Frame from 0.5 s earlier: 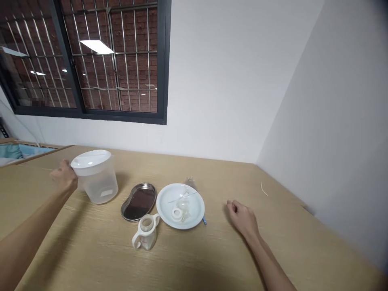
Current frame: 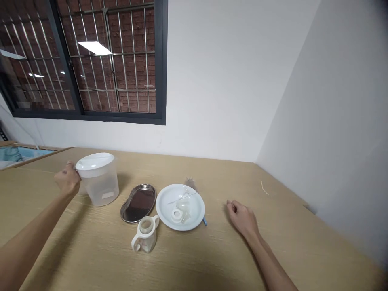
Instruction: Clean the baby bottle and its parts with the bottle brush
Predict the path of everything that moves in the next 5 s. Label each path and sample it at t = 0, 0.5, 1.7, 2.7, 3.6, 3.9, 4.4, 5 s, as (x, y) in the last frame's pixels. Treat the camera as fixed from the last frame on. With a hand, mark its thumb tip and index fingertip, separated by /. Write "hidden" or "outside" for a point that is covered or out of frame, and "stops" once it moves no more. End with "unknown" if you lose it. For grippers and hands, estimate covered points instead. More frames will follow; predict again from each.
bottle brush with blue handle: (192, 185) (192, 185) (192, 185) (192, 185) (208, 193) (231, 174) (237, 176) (239, 174)
right hand: (227, 203)/(234, 214) (225, 202)/(231, 213) (227, 204)/(233, 214) (211, 213)/(216, 218) (219, 201)/(217, 207) (247, 194)/(237, 198) (240, 193)/(241, 190) (236, 194)/(237, 188)

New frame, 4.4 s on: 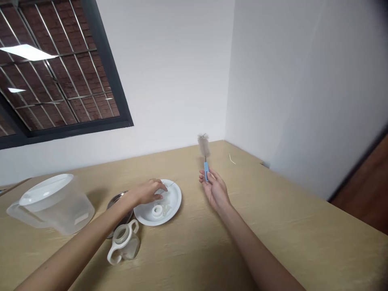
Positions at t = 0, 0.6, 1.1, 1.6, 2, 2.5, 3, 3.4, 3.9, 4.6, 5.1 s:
bottle brush with blue handle: (205, 157) (206, 155) (200, 163) (177, 174) (164, 188) (169, 184) (161, 191) (162, 192) (164, 188) (160, 193) (157, 197)
clear plastic bottle cap: (163, 196) (164, 194) (138, 192) (130, 195) (134, 198) (133, 197) (130, 199) (126, 200) (122, 198) (125, 201) (127, 201)
left hand: (162, 196)/(167, 191) (164, 196)/(163, 199) (134, 199)/(133, 182) (127, 205)/(124, 191) (130, 206)/(123, 191) (130, 206)/(122, 192) (126, 207)/(119, 194) (122, 208)/(115, 196) (119, 208)/(110, 194) (126, 209)/(121, 199) (126, 208)/(122, 202)
right hand: (207, 171)/(209, 168) (203, 173)/(205, 168) (195, 183)/(198, 179) (180, 188)/(181, 190) (177, 200)/(175, 198) (180, 196)/(178, 192) (174, 203)/(170, 196) (173, 203)/(168, 197) (174, 201)/(171, 196) (173, 206)/(168, 199) (171, 210)/(165, 201)

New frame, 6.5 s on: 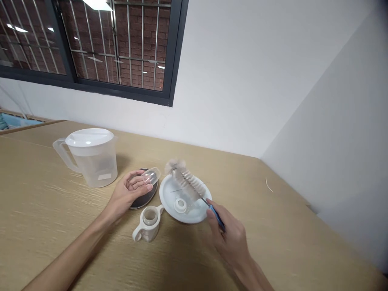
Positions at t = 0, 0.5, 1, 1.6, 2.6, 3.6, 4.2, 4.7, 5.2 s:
bottle brush with blue handle: (193, 188) (194, 188) (192, 189) (188, 194) (185, 197) (191, 191) (194, 188) (196, 190) (193, 190)
clear plastic bottle cap: (152, 175) (150, 173) (151, 173) (153, 178) (152, 177) (153, 177) (156, 184) stops
left hand: (152, 186)/(145, 174) (148, 181)/(150, 180) (147, 180)/(150, 180) (152, 186)/(156, 182) (152, 186)/(152, 179) (152, 186)/(152, 179) (157, 193)/(154, 179) (156, 192)/(150, 178) (155, 192)/(148, 175)
right hand: (210, 213)/(206, 202) (210, 214)/(206, 203) (208, 214)/(205, 203) (206, 217)/(201, 205) (205, 219)/(201, 207) (209, 215)/(205, 204) (212, 214)/(208, 204) (215, 215)/(210, 204) (212, 215)/(207, 204)

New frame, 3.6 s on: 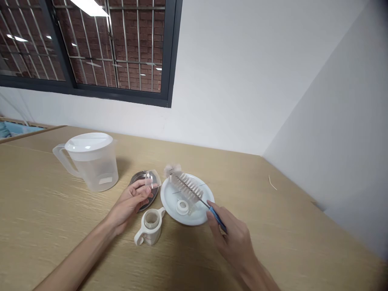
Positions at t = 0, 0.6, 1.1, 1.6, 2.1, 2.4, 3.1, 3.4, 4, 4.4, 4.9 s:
bottle brush with blue handle: (192, 192) (194, 189) (197, 191) (194, 191) (194, 191) (190, 194) (185, 201) (195, 192) stops
clear plastic bottle cap: (153, 179) (156, 186) (154, 185) (154, 184) (156, 186) (155, 185) (158, 188) (158, 189) (157, 188) (153, 184) (156, 187)
left hand: (152, 188)/(153, 182) (158, 196)/(154, 181) (156, 195)/(150, 181) (155, 194)/(148, 177) (156, 196)/(149, 177) (154, 194)/(148, 176) (155, 196)/(154, 179) (155, 195)/(152, 177) (155, 197)/(153, 177) (152, 191)/(151, 175) (155, 195)/(150, 176)

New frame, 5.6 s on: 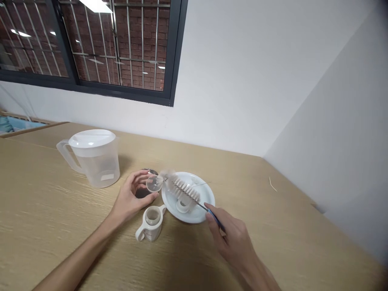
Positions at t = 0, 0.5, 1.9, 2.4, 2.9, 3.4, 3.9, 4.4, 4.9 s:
bottle brush with blue handle: (189, 196) (192, 191) (191, 217) (187, 210) (185, 216) (188, 217) (185, 216) (184, 227) (186, 222)
clear plastic bottle cap: (155, 183) (153, 184) (161, 205) (156, 201) (154, 205) (154, 210) (150, 200) (152, 210) (150, 209)
left hand: (157, 192)/(149, 173) (156, 193)/(148, 175) (159, 213)/(165, 192) (157, 214)/(158, 184) (153, 218)/(159, 189) (154, 228)/(159, 192) (152, 213)/(153, 182) (151, 226)/(158, 192) (152, 229)/(156, 190)
right hand: (211, 216)/(205, 206) (212, 214)/(208, 204) (209, 221)/(212, 234) (212, 220)/(210, 216) (200, 229)/(206, 224) (213, 223)/(208, 221) (206, 228)/(208, 228) (195, 240)/(207, 252) (209, 229)/(207, 227)

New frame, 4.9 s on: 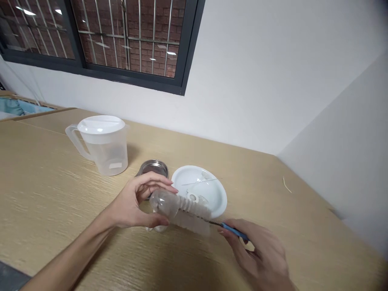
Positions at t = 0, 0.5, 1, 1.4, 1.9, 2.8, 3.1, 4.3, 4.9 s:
bottle brush with blue handle: (200, 218) (195, 214) (195, 214) (194, 220) (195, 214) (193, 214) (193, 211) (191, 197) (196, 196)
clear plastic bottle cap: (164, 203) (160, 191) (162, 195) (159, 199) (161, 195) (162, 192) (160, 189) (156, 179) (160, 184)
left hand: (166, 223)/(171, 184) (162, 206)/(162, 173) (163, 212)/(165, 176) (161, 218)/(165, 179) (161, 209)/(164, 178) (163, 205)/(163, 176) (163, 201)/(162, 174) (161, 181)/(156, 166) (162, 191)/(160, 167)
right hand: (225, 228)/(224, 227) (218, 232)/(219, 229) (213, 233)/(215, 224) (218, 228)/(214, 228) (217, 229)/(217, 228) (210, 227)/(213, 220) (219, 228)/(219, 223) (223, 219)/(230, 203) (237, 209)/(238, 227)

